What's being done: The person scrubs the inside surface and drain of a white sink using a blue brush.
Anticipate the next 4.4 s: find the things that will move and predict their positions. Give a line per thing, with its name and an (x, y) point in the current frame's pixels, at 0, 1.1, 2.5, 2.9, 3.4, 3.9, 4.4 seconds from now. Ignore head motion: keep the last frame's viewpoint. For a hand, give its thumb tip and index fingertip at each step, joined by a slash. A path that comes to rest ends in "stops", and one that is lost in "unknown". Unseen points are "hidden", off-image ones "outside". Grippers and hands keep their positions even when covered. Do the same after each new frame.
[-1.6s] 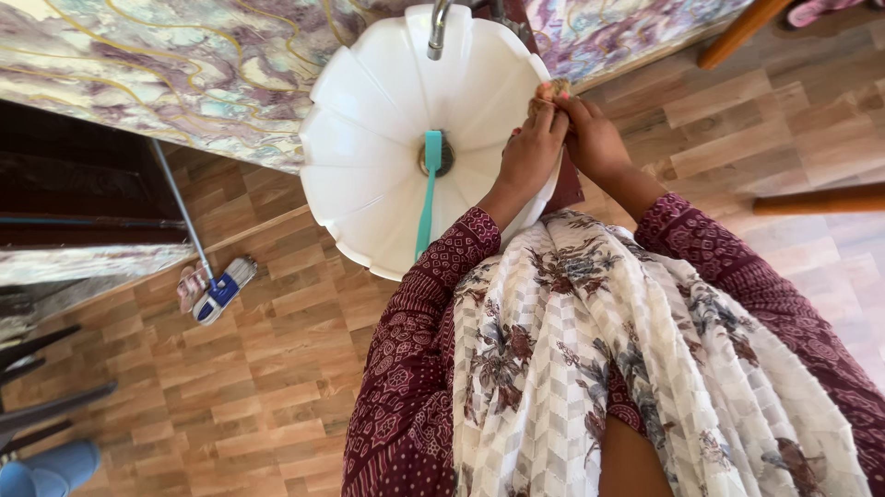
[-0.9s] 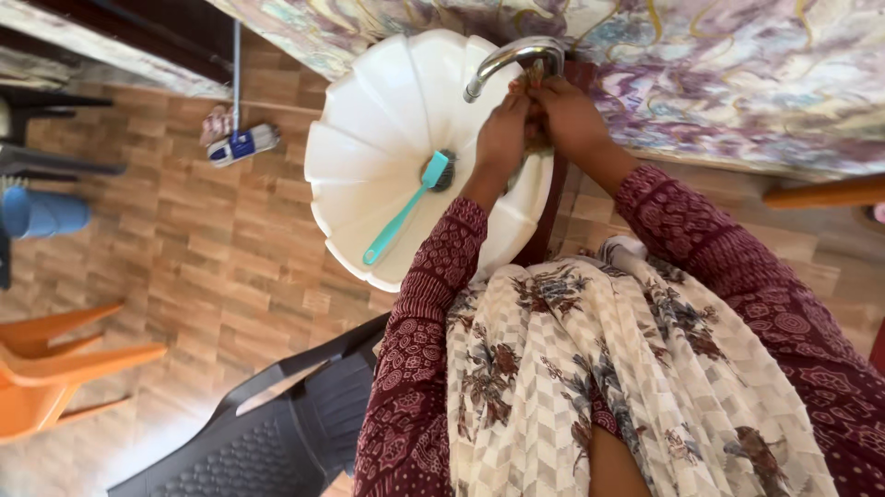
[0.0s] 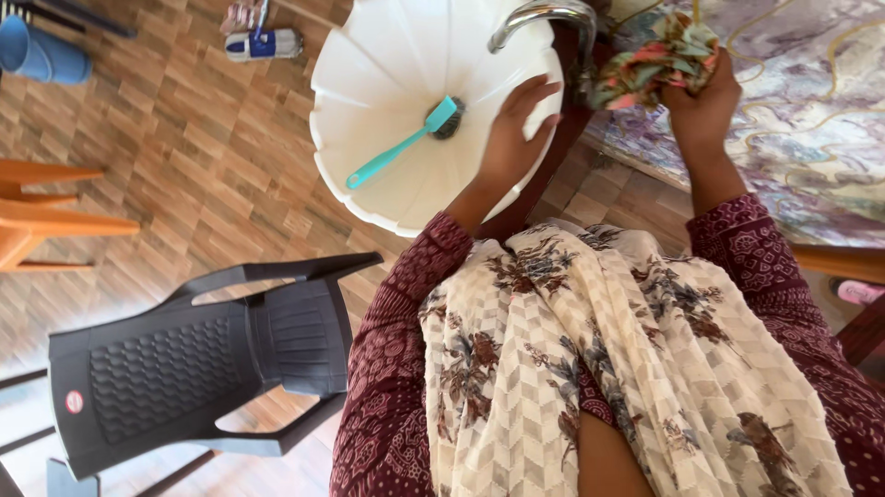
teal scrub brush: (408, 139) (408, 139) (408, 139) (408, 139) (408, 139) (408, 139) (422, 124)
left hand: (556, 117)/(556, 85) (434, 190)/(427, 170) (429, 19)/(444, 10) (426, 15)/(439, 6) (438, 31)/(447, 36) (451, 54)/(463, 51) (377, 146)/(372, 117)
right hand: (670, 85)/(692, 48) (555, 139)/(562, 104) (504, 103)/(515, 106) (488, 108)/(493, 102) (454, 35)/(443, 31) (471, 80)/(459, 73) (544, 82)/(559, 72)

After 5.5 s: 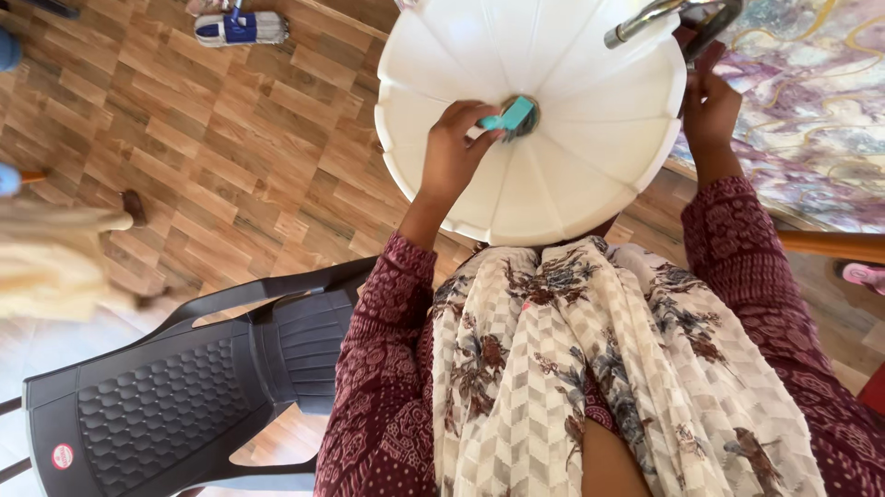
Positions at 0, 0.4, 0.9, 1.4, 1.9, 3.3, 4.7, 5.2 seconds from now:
teal scrub brush: (501, 120) (496, 132) (436, 152) (282, 203) (287, 248) (596, 151) (640, 112) (601, 98)
left hand: (501, 132)/(496, 109) (503, 134)/(498, 115) (487, 122)/(494, 102) (474, 142)/(476, 127) (490, 210)/(503, 191) (521, 190)/(531, 170) (585, 148)/(610, 138) (588, 127)/(613, 113)
right hand: (683, 84)/(686, 87) (680, 92)/(682, 87) (701, 94)/(707, 77) (542, 157)/(543, 137) (494, 215)/(508, 198) (749, 95)/(735, 86) (724, 108)/(738, 112) (613, 140)/(625, 113)

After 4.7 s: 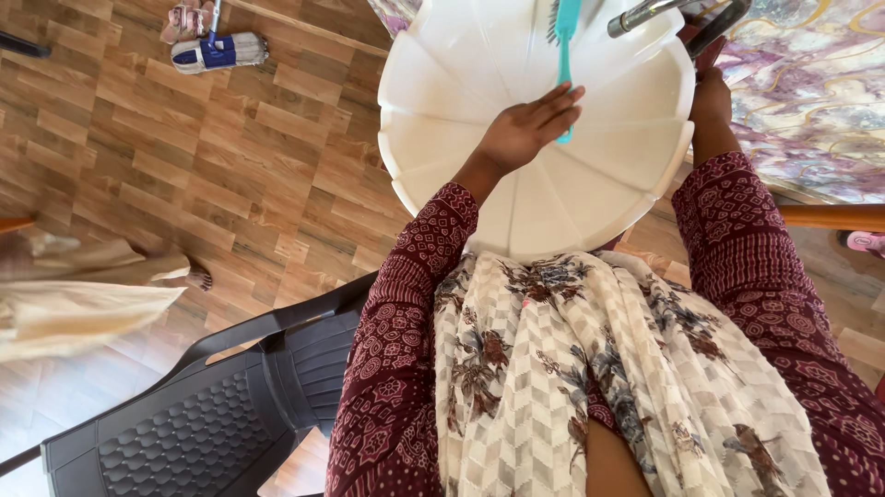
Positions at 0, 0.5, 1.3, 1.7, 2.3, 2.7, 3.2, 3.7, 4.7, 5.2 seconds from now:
teal scrub brush: (564, 58) (559, 38) (549, 137) (533, 118) (521, 79) (504, 115) (495, 138) (542, 128) (563, 125) (553, 128)
left hand: (549, 124)/(572, 111) (548, 101)/(569, 84) (536, 182)/(544, 171) (541, 176)/(542, 167) (518, 138)/(525, 123) (499, 161)/(503, 145) (469, 191)/(479, 174) (514, 179)/(529, 145) (513, 170)/(531, 140) (540, 131)/(549, 121)
right hand: (684, 74)/(698, 77) (573, 110)/(581, 83) (552, 172)/(560, 153) (543, 166)/(546, 132) (513, 128)/(516, 107) (496, 151)/(495, 128) (486, 179)/(486, 166) (532, 158)/(535, 147) (543, 149)/(537, 142) (553, 137)/(561, 138)

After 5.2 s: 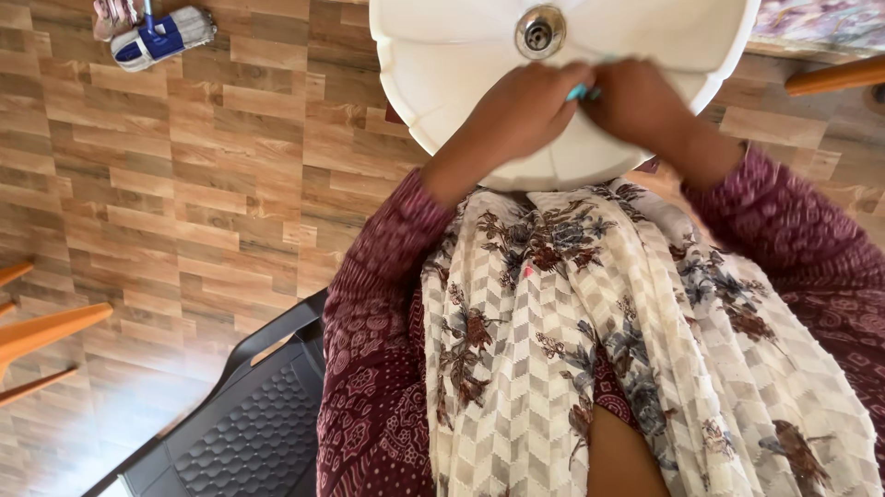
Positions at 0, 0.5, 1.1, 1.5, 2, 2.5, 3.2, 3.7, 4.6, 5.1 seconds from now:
teal scrub brush: (584, 91) (565, 99) (545, 108) (537, 63) (534, 82) (534, 93) (490, 127) (538, 66) (595, 2) (617, 29)
left hand: (575, 100)/(583, 86) (572, 53)/(583, 34) (552, 153)/(579, 129) (543, 108)/(559, 86) (546, 119)/(550, 93) (552, 140)/(561, 117) (505, 181)/(516, 169) (520, 144)/(531, 121) (562, 76)/(571, 57) (565, 109)/(578, 82)
right hand: (581, 99)/(589, 99) (579, 59)/(570, 47) (562, 147)/(545, 118) (548, 100)/(542, 80) (539, 116)/(546, 99) (554, 132)/(549, 112) (509, 163)/(507, 138) (525, 104)/(530, 93) (569, 53)/(583, 41) (588, 80)/(597, 62)

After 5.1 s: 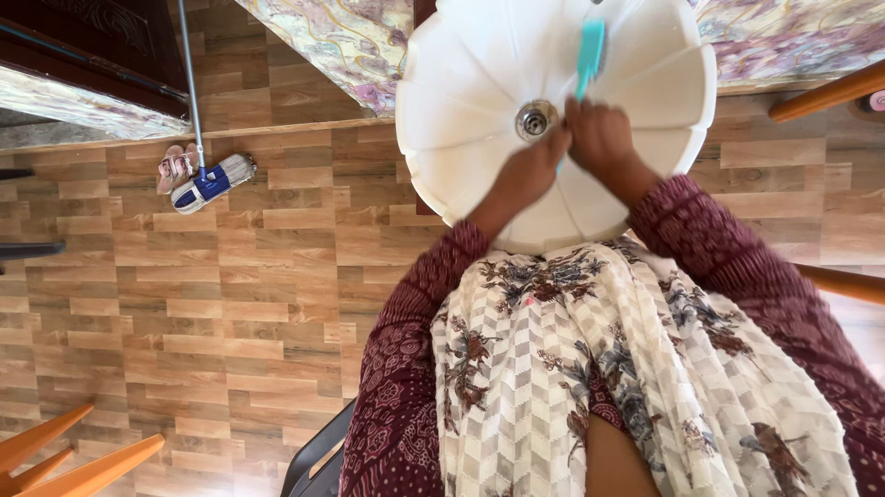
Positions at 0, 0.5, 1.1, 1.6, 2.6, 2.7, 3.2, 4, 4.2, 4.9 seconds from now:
teal scrub brush: (582, 83) (584, 63) (583, 106) (567, 157) (568, 138) (535, 174) (591, 145) (566, 133) (550, 169) (514, 177)
left hand: (554, 150)/(560, 127) (572, 137)/(572, 124) (574, 158)/(582, 134) (546, 197)/(566, 170) (557, 194)/(568, 168) (534, 217)/(546, 193) (578, 175)/(584, 160) (553, 159)/(562, 145) (537, 167)/(545, 154) (488, 207)/(508, 189)
right hand: (569, 125)/(572, 110) (574, 110)/(575, 81) (581, 129)/(582, 108) (564, 173)/(565, 168) (564, 163)/(563, 153) (545, 191)/(540, 183) (585, 160)/(601, 167) (562, 160)/(575, 161) (552, 170)/(560, 167) (715, 70)/(699, 65)

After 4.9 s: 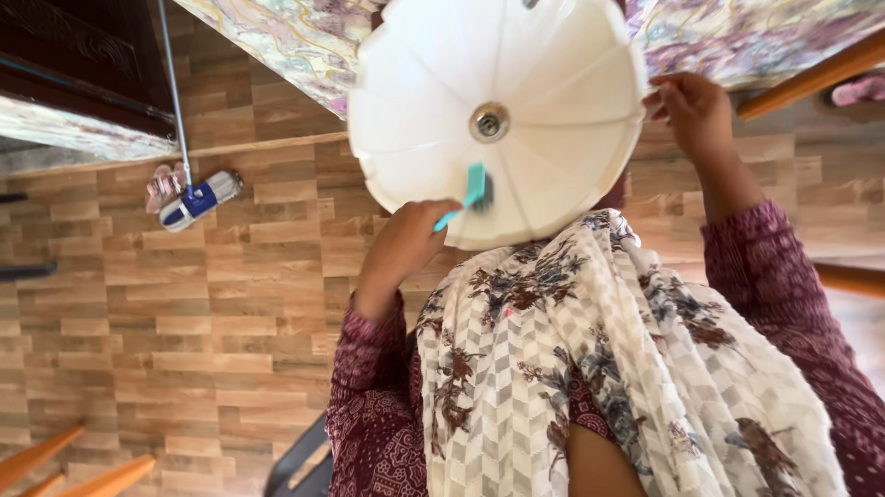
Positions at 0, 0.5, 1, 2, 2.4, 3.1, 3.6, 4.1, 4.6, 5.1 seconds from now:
teal scrub brush: (466, 199) (484, 180) (487, 142) (476, 136) (422, 104) (405, 119) (404, 126) (447, 148) (454, 145) (435, 142)
left hand: (442, 229)/(462, 211) (485, 224)/(485, 190) (489, 193)/(494, 165) (489, 185)/(493, 181) (453, 163)/(451, 158) (435, 172)/(436, 167) (426, 182)/(427, 176) (450, 181)/(455, 160) (464, 176)/(462, 160) (449, 174)/(448, 157)
right hand: (659, 88)/(645, 83) (594, 7)/outside (604, 10)/outside (527, 150)/(502, 139) (444, 163)/(429, 140) (426, 167)/(413, 143) (425, 175)/(407, 154) (481, 171)/(486, 161) (556, 283)/(526, 262) (609, 243)/(589, 233)

